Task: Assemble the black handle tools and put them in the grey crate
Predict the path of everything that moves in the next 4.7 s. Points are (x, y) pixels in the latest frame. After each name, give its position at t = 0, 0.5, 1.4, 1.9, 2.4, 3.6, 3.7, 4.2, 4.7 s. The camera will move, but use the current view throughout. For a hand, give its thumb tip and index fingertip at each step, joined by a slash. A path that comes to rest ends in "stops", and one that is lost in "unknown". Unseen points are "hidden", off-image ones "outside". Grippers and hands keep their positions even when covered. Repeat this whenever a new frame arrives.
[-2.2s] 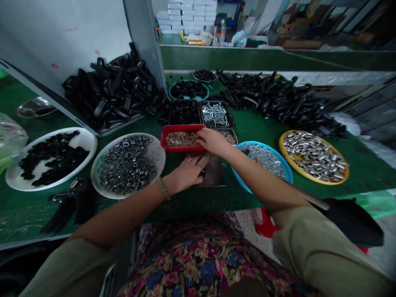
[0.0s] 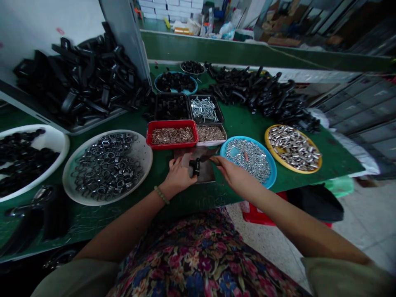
wooden-handled hammer: (217, 163) (252, 170) (266, 177) stops
black handle with adjusting knob: (194, 167) (194, 159) (193, 156) (191, 153) (191, 150) (192, 151) (193, 150) (191, 174) (195, 175)
curved black handle: hidden hidden hidden hidden hidden (281, 99) (248, 136) (225, 177) (215, 181)
shiny metal sleeve: hidden hidden (247, 146) (205, 145) (201, 144) (185, 130) (188, 135) (196, 155) hidden
left hand: (195, 174)/(193, 154) (196, 162)/(199, 156) (207, 151)/(196, 141) (203, 156)/(193, 137) (203, 151)/(197, 135) (192, 130)/(192, 131) (195, 132)/(196, 134) (200, 161)/(201, 156) (204, 162)/(206, 158)
right hand: (220, 167)/(213, 159) (244, 166)/(243, 158) (251, 147)/(252, 143) (209, 148)/(208, 150) (208, 145)/(207, 144) (275, 96)/(276, 93) (264, 109)/(255, 111) (208, 146)/(211, 160) (208, 151)/(204, 163)

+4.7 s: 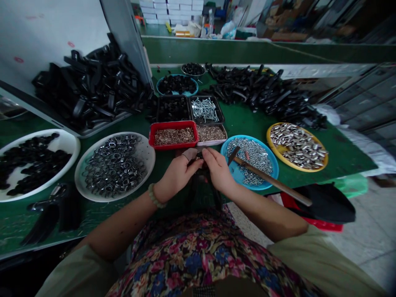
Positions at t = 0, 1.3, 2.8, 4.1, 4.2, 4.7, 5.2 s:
wooden-handled hammer: (267, 177) (267, 177) (204, 164) (263, 175) stops
black handle with adjusting knob: (194, 173) (184, 173) stops
curved black handle: (212, 178) (195, 167) (196, 172) (200, 172) stops
left hand: (201, 161)/(204, 157) (177, 130)/(181, 130) (189, 172)/(189, 154) (210, 129)/(210, 130) stops
right hand: (204, 150)/(201, 162) (207, 160)/(207, 161) (205, 166)/(203, 161) (208, 144)/(207, 146) (203, 151)/(203, 153) (199, 154)/(199, 153) (207, 152)/(203, 150)

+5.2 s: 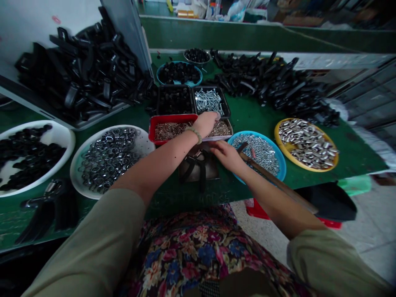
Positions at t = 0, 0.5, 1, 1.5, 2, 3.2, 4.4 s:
wooden-handled hammer: (272, 180) (272, 180) (272, 180) (267, 172) (234, 158) (238, 161) (229, 168)
shiny metal sleeve: (208, 160) (208, 160) (209, 158) (206, 157) (196, 156) hidden hidden
left hand: (217, 120)/(218, 123) (193, 151)/(195, 150) (199, 158)/(198, 158) (196, 164)/(199, 161) (195, 171)/(197, 163) (215, 122)/(216, 125) (199, 164)/(201, 160)
right hand: (212, 149)/(208, 146) (228, 157)/(224, 156) (232, 158)/(227, 158) (247, 162)/(243, 157) (235, 164)/(230, 150) (234, 166)/(231, 155) (226, 172)/(223, 159)

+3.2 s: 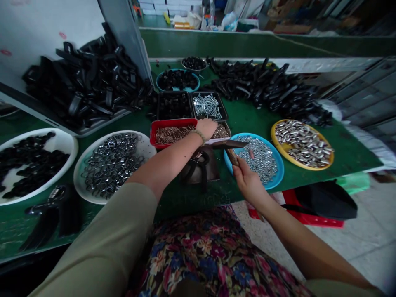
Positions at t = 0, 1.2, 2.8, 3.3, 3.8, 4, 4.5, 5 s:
wooden-handled hammer: (236, 163) (229, 169) (266, 177) stops
black handle with adjusting knob: (189, 170) (191, 170) hidden (195, 177) (209, 169) (187, 176) (24, 224) hidden
curved black handle: (204, 171) (204, 173) hidden (208, 169) (217, 174) (198, 172) (43, 214) hidden
shiny metal sleeve: hidden hidden hidden (194, 151) (184, 158) (180, 161) hidden hidden
left hand: (213, 126)/(214, 128) (199, 167)/(201, 163) (53, 142)/(54, 145) (177, 165)/(176, 162) (189, 178)/(188, 172) (192, 181)/(191, 169) (24, 223)/(23, 224) (150, 114)/(150, 113)
right hand: (233, 167)/(230, 156) (225, 173)/(222, 161) unknown

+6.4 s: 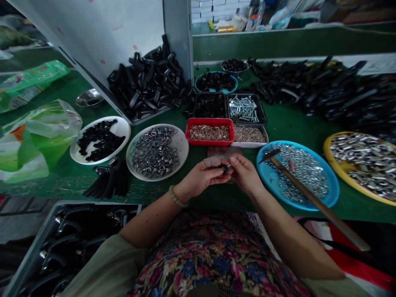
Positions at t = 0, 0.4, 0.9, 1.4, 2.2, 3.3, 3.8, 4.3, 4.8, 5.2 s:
silver bolt: (228, 167) (208, 164) (217, 173) (320, 188) (282, 175) (249, 155) (246, 152) (253, 160) (255, 160) (245, 159)
black adjusting knob: (223, 168) (212, 169) (225, 184) (334, 194) (293, 182) (258, 163) (255, 160) (261, 168) (263, 167) (248, 170)
black plastic handle: hidden hidden hidden hidden hidden hidden hidden hidden (172, 100) (226, 153)
left hand: (225, 170)/(227, 163) (190, 158)/(193, 154) (207, 158)/(204, 153) (290, 186)/(297, 188) (276, 172)/(277, 171) (188, 112)/(196, 108) (174, 113)/(181, 107) (175, 119)/(183, 111) (176, 104)/(175, 97) (236, 149)/(229, 141)
right hand: (230, 157)/(228, 164) (214, 169)/(212, 165) (228, 185)/(219, 179) (334, 195)/(332, 188) (292, 184)/(285, 177) (261, 163)/(258, 158) (260, 163)/(256, 158) (263, 169)/(260, 164) (265, 168)/(261, 163) (250, 176)/(245, 167)

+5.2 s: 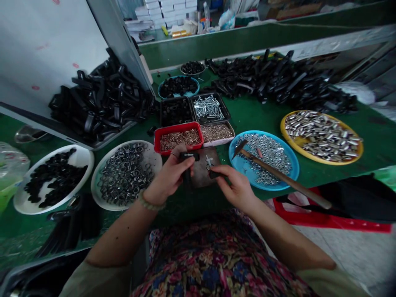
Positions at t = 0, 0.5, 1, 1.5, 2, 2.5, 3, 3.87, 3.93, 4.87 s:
wooden-handled hammer: (279, 174) (279, 174) (279, 174) (279, 174) (279, 174) (279, 174) (279, 174) (220, 164) (220, 170) (289, 179)
silver bolt: (209, 163) (210, 187) hidden hidden hidden hidden hidden hidden hidden hidden
black adjusting knob: (213, 173) (215, 194) (211, 205) hidden hidden hidden hidden hidden hidden hidden
black plastic handle: (187, 163) (201, 180) (194, 195) (181, 178) (200, 177) (201, 173) (201, 172) (202, 172) (199, 171) (197, 157)
left hand: (194, 157)/(189, 148) (209, 187)/(209, 172) (205, 201)/(200, 179) (187, 184)/(187, 162) (200, 181)/(204, 168) (201, 180)/(198, 162) (202, 180)/(197, 162) (202, 179)/(197, 160) (202, 179)/(198, 160) (207, 155)/(192, 142)
right hand: (216, 179)/(209, 171) (219, 196)/(211, 190) (213, 208)/(209, 189) (192, 154)/(192, 154) (188, 135)/(186, 136) (198, 150)/(199, 152) (204, 164)/(204, 165) (218, 169)/(215, 160) (218, 171)/(216, 164) unknown

